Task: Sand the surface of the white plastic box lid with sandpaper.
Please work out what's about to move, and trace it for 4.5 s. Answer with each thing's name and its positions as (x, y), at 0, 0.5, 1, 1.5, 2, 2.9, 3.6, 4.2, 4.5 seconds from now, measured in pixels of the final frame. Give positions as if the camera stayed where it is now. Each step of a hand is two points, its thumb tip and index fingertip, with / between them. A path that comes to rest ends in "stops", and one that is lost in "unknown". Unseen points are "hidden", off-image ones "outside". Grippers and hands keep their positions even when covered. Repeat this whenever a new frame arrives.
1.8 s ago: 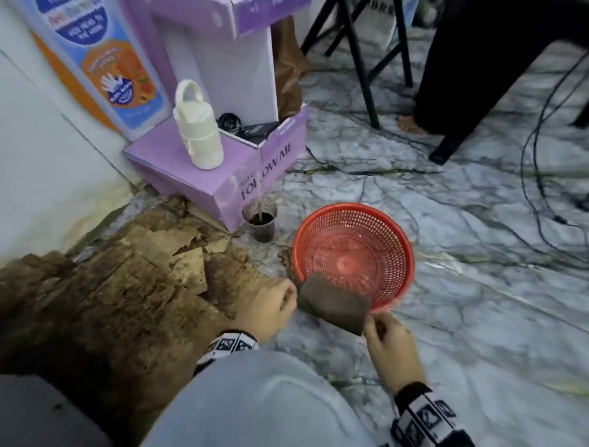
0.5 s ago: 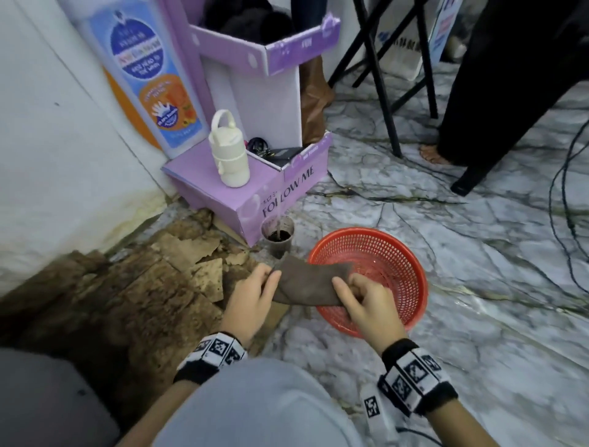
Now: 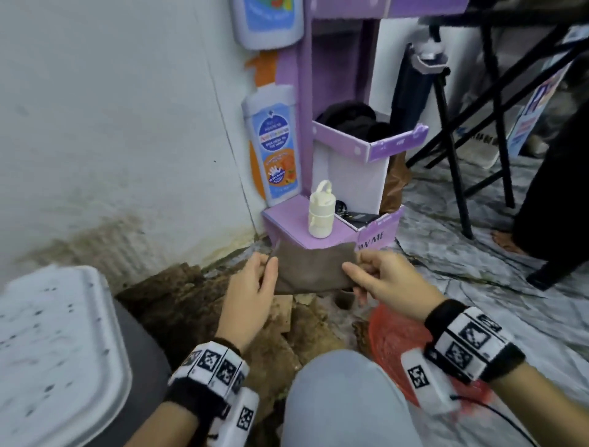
dark brown folded sandpaper sheet: (315, 267) (137, 296) (31, 371) (41, 375) (34, 379) (35, 365) (55, 317) (46, 286) (56, 310)
left hand: (275, 258)/(276, 273) (65, 303)/(82, 325) outside (19, 328)/(36, 324) outside outside outside outside outside
right hand: (346, 265)/(359, 280) (178, 274)/(213, 284) (67, 368)/(90, 387) outside outside/(9, 358) (8, 396)/(16, 337) (36, 336)/(37, 297) (38, 291)/(33, 266) (38, 329)/(38, 295)

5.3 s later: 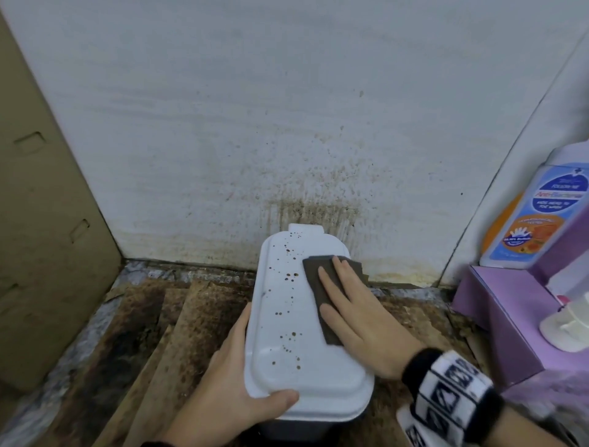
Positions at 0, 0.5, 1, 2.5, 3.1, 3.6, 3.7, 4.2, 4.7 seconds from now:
dark brown folded sandpaper sheet: (335, 298) (318, 244) (338, 299) (338, 322) (334, 283) (320, 248) (327, 256) (341, 356) (345, 330)
right hand: (322, 307)/(321, 266) (314, 242)/(315, 219) (328, 307)/(319, 266) (318, 334)/(323, 287) (317, 290)/(319, 256) (313, 252)/(315, 227) (312, 261)/(314, 236) (324, 369)/(320, 314) (341, 331)/(339, 289)

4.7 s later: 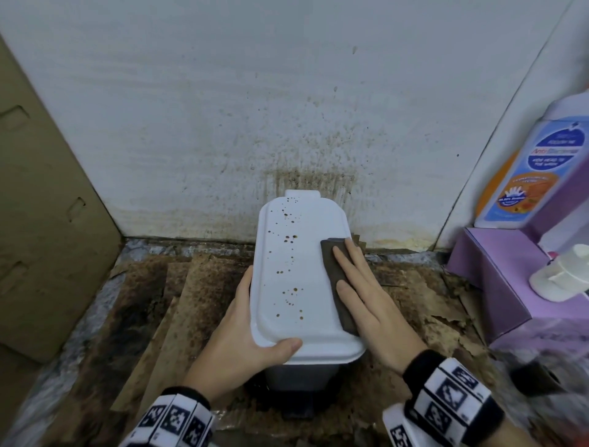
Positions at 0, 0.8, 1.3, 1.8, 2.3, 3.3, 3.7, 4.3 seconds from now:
dark brown folded sandpaper sheet: (342, 283) (361, 291) (358, 277) (349, 239) (342, 223) (361, 289) (346, 235) (351, 249)
left hand: (303, 344)/(261, 258) (301, 344)/(261, 262) (303, 337)/(263, 262) (308, 351)/(270, 259) (299, 347)/(267, 259) (300, 346)/(263, 261) (295, 333)/(260, 251) (296, 343)/(260, 257)
right hand: (339, 284)/(336, 246) (361, 297)/(362, 266) (358, 282)/(358, 254) (346, 233)/(345, 215) (341, 213)/(336, 202) (362, 290)/(357, 256) (346, 231)/(343, 208) (351, 248)/(348, 220)

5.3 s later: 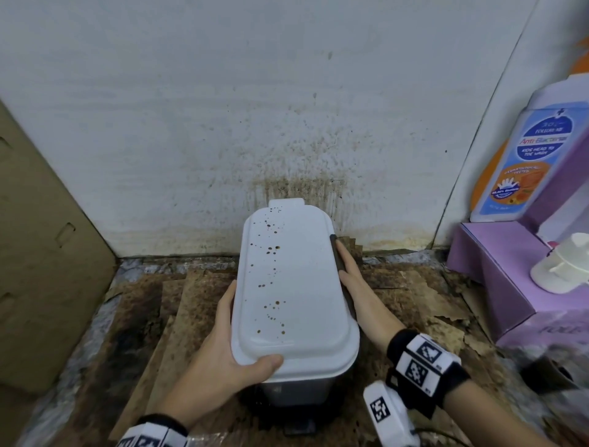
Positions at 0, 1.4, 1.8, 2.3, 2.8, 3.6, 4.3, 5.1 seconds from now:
dark brown folded sandpaper sheet: (342, 271) (325, 291) (319, 260) (317, 262) (321, 302) (302, 219) (319, 258) (319, 316)
left hand: (282, 361)/(242, 274) (282, 361)/(242, 277) (283, 359)/(241, 276) (282, 358)/(240, 275) (286, 361)/(241, 275) (283, 357)/(239, 273) (285, 360)/(241, 275) (283, 385)/(241, 275)
right hand: (333, 260)/(337, 232) (306, 310)/(301, 268) (294, 270)/(295, 238) (309, 259)/(297, 231) (306, 306)/(306, 259) (294, 215)/(297, 194) (304, 260)/(306, 228) (297, 320)/(297, 271)

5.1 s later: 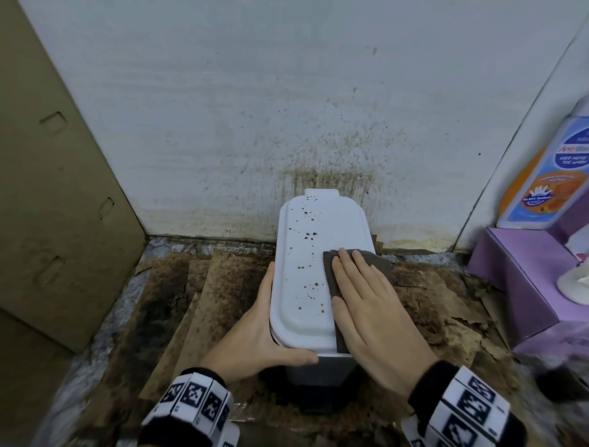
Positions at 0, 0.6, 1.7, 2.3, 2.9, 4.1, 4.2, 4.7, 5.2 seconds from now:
dark brown folded sandpaper sheet: (357, 297) (312, 284) (312, 287) (314, 283) (308, 218) (312, 207) (313, 204) (309, 214) (306, 271)
left hand: (319, 356)/(283, 254) (320, 354)/(276, 255) (332, 290)/(310, 247) (331, 280)/(318, 237) (316, 215)/(301, 196) (319, 203)/(302, 182) (318, 198)/(301, 180) (316, 212)/(316, 196) (324, 277)/(321, 238)
right hand: (337, 298)/(336, 254) (276, 290)/(283, 257) (364, 275)/(375, 245) (361, 276)/(374, 242) (357, 274)/(372, 240) (358, 272)/(374, 238) (357, 273)/(374, 239) (355, 275)/(372, 241) (362, 279)/(375, 243)

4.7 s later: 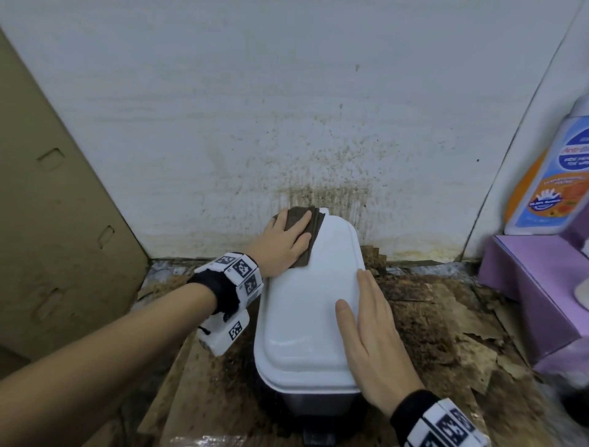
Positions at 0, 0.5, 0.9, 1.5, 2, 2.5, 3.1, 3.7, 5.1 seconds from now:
dark brown folded sandpaper sheet: (298, 236) (292, 299) (296, 258) (295, 246) (295, 324) (295, 265) (296, 240) (296, 314) (349, 306)
left hand: (304, 235)/(305, 217) (310, 305)/(307, 263) (313, 264)/(303, 243) (309, 249)/(303, 223) (316, 325)/(309, 278) (311, 271)/(307, 242) (309, 244)/(300, 217) (314, 313)/(306, 275) (290, 311)/(290, 275)
right hand: (340, 303)/(360, 264) (347, 308)/(363, 266) (344, 305)/(361, 265) (339, 304)/(363, 265) (348, 309)/(358, 273) (347, 304)/(360, 265) (349, 303)/(358, 269) (358, 298)/(363, 268) (337, 314)/(360, 264)

